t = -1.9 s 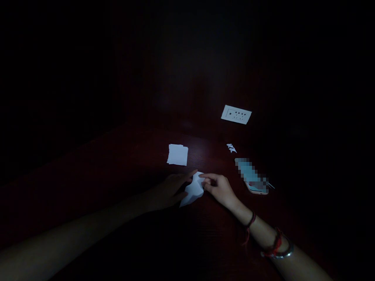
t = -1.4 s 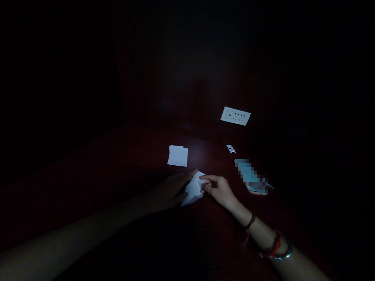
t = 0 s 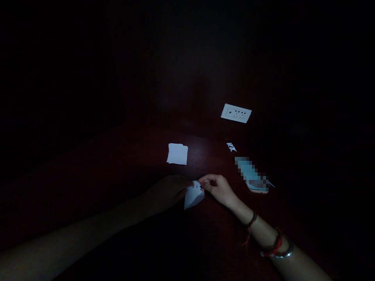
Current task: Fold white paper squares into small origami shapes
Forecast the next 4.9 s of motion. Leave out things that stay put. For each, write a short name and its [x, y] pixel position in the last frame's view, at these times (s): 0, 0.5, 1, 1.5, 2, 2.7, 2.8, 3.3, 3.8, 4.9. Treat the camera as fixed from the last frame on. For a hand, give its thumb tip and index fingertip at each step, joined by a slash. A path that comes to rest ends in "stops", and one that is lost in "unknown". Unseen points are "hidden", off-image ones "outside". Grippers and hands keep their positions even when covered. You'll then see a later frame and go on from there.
left hand: [187, 191]/[195, 185] [192, 185]/[191, 179] [190, 183]/[191, 180] [190, 184]/[192, 182] [191, 182]/[193, 184] [193, 188]/[192, 184] [192, 188]/[192, 184] [190, 186]/[191, 184] [191, 186]/[192, 188] [194, 190]/[194, 188]

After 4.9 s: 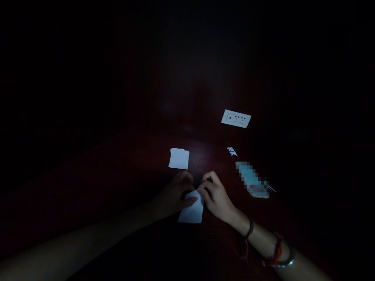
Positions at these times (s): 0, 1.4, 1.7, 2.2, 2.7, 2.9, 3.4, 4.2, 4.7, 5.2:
folded white origami paper: [192, 207] [196, 198] [196, 202] [193, 194] [198, 197] [197, 196] [191, 191] stops
left hand: [195, 197]/[195, 195] [191, 187]/[191, 189] [191, 192]/[192, 190] [184, 182]/[183, 184] [188, 196]/[197, 187] [190, 202]/[193, 196] [187, 195]/[186, 180] [187, 194]/[187, 194] [188, 193]/[193, 188] [188, 194]/[192, 183]
right hand: [201, 189]/[199, 194] [202, 189]/[201, 190] [201, 191]/[196, 192] [201, 193]/[199, 178] [202, 190]/[203, 175] [205, 190]/[207, 174] [203, 192]/[201, 176] [201, 194]/[198, 176] [201, 194]/[195, 178] [201, 195]/[196, 180]

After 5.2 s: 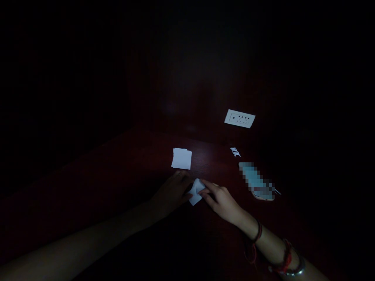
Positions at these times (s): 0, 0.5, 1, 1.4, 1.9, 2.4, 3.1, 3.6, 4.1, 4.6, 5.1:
left hand: [191, 194]/[195, 183] [191, 195]/[198, 176] [191, 193]/[195, 190] [192, 192]/[195, 188] [190, 191]/[195, 188] [192, 190]/[196, 188] [197, 189]/[200, 187] [197, 195]/[201, 188] [198, 196]/[198, 194] [195, 189]/[194, 190] [196, 192]/[199, 191]
right hand: [204, 195]/[199, 180] [205, 193]/[199, 180] [205, 195]/[195, 189] [205, 196]/[196, 191] [205, 196]/[197, 191] [203, 195]/[197, 196] [207, 187]/[204, 192] [208, 188]/[206, 194] [203, 193]/[203, 197] [202, 196]/[202, 194] [207, 192]/[202, 194]

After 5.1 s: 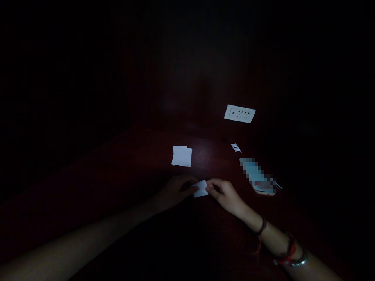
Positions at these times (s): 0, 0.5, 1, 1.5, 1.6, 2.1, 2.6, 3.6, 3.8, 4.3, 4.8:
right hand: [208, 188]/[203, 190] [207, 184]/[206, 188] [207, 184]/[204, 187] [205, 189]/[204, 191] [205, 190]/[203, 191] [206, 188]/[205, 190] [205, 191]/[203, 191] [208, 186]/[204, 187] [207, 187]/[203, 187] [207, 188]/[203, 187] [216, 184]/[212, 184]

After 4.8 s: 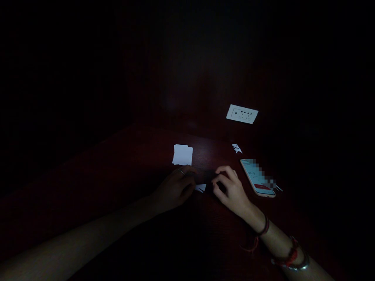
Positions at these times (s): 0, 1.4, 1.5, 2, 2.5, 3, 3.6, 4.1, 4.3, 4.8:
folded white origami paper: [200, 188] [203, 191] [203, 192] [193, 180] [197, 192] [202, 192] stops
left hand: [193, 186]/[197, 188] [200, 188]/[205, 188] [199, 187]/[204, 188] [189, 172]/[190, 176] [195, 181]/[198, 181] [195, 196]/[202, 194] [194, 196]/[203, 194] [194, 197]/[204, 195] stops
right hand: [217, 185]/[213, 185] [208, 190]/[204, 189] [208, 190]/[205, 190] [216, 184]/[213, 184] [206, 192]/[206, 194] [210, 194]/[209, 190] [211, 197]/[205, 194] [212, 200]/[207, 198] [212, 195]/[208, 196] [211, 189]/[209, 192]

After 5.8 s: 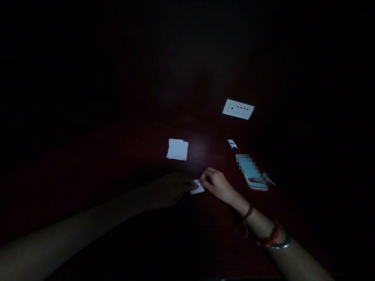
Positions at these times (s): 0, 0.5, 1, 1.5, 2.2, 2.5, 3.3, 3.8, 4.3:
left hand: [184, 193]/[198, 189] [183, 191]/[201, 189] [183, 193]/[200, 189] [177, 190]/[196, 188] [181, 188]/[198, 188] stops
right hand: [203, 180]/[202, 183] [202, 179]/[202, 182] [202, 178]/[204, 180] [205, 188]/[197, 189] [206, 189]/[197, 190] [209, 187]/[202, 188] [205, 193]/[196, 192] [204, 191]/[194, 186] [203, 189]/[198, 190]

